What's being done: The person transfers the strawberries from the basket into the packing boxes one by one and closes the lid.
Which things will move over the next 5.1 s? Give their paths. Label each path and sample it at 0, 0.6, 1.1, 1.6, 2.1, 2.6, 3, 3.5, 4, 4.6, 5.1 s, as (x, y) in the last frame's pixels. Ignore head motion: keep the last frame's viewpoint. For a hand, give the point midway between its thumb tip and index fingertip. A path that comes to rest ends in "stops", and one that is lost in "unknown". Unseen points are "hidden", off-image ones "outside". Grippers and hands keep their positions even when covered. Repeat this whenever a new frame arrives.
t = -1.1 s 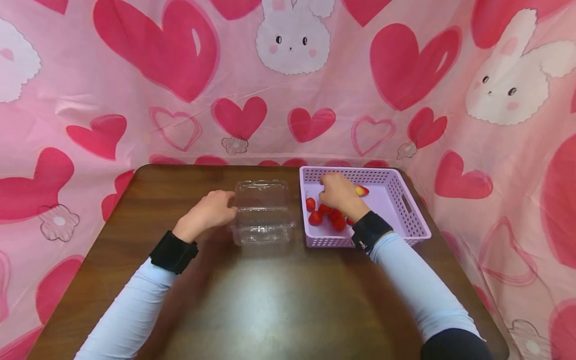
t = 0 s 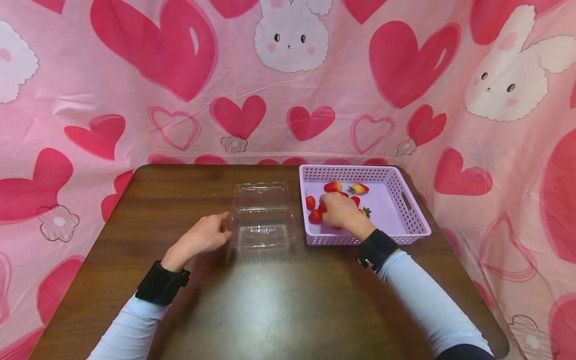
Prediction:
round red strawberry: (315, 217) (315, 217) (314, 217) (314, 216) (315, 217) (314, 218) (315, 213) (316, 208) (314, 202) (305, 202) (290, 208)
right hand: (323, 213) (317, 214) (316, 216) (315, 218) (315, 218) (316, 219) (317, 214) (318, 210) (318, 203) (307, 202) (293, 209)

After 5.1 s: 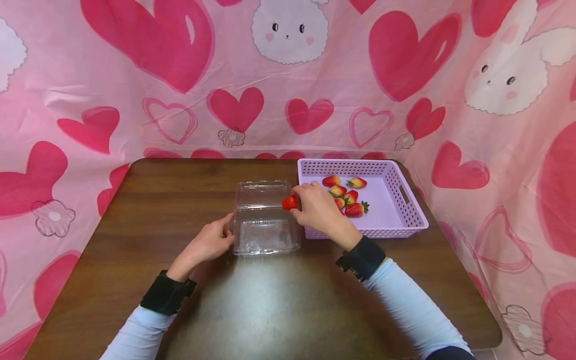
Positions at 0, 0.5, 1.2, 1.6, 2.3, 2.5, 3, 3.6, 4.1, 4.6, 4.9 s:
round red strawberry: (289, 203) (279, 210) (268, 223) (267, 225) (265, 229) (265, 230) (263, 231) (256, 229) (251, 227) stops
right hand: (292, 204) (280, 212) (268, 226) (266, 227) (266, 228) (265, 230) (263, 231) (257, 229) (253, 227) stops

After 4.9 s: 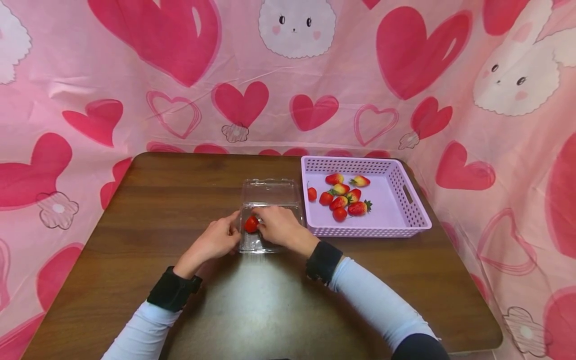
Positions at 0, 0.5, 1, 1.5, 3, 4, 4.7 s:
right hand: (253, 221) (263, 214) (282, 200) (318, 195) (335, 216) stops

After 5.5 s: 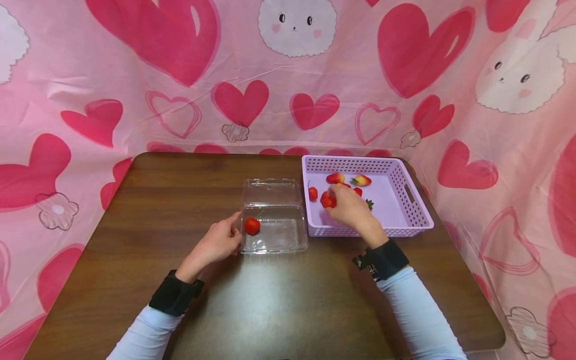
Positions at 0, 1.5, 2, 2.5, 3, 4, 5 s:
round red strawberry: (329, 201) (303, 202) (295, 209) (289, 215) (286, 219) (280, 228) (277, 231)
right hand: (328, 204) (302, 204) (292, 212) (286, 218) (282, 222) (275, 230) (279, 229)

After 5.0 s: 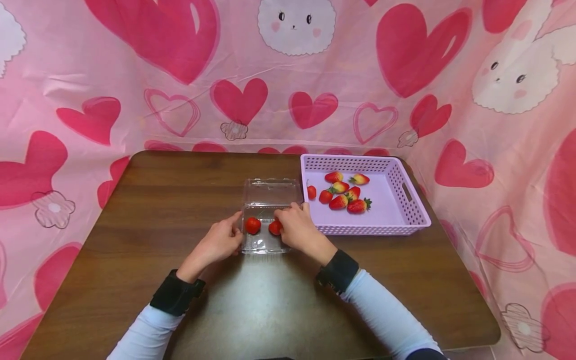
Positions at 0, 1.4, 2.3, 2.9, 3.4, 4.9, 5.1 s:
right hand: (277, 227) (270, 223) (271, 218) (281, 208) (300, 200) (338, 201) (338, 201)

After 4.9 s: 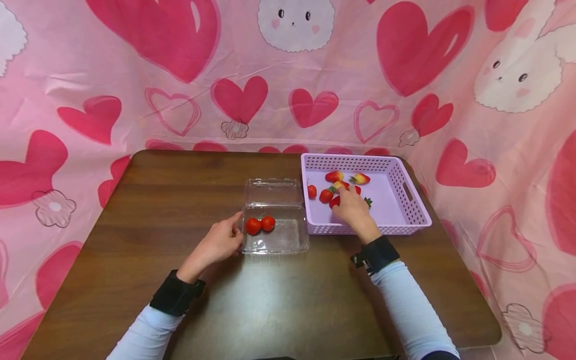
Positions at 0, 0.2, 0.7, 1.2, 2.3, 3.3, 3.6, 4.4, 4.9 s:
red strawberry with yellow top: (337, 202) (336, 202) (334, 206) (332, 207) (332, 207) (331, 200) (329, 198) (322, 196) (315, 195)
right hand: (338, 200) (338, 200) (337, 205) (336, 209) (333, 211) (331, 201) (330, 199) (324, 198) (317, 197)

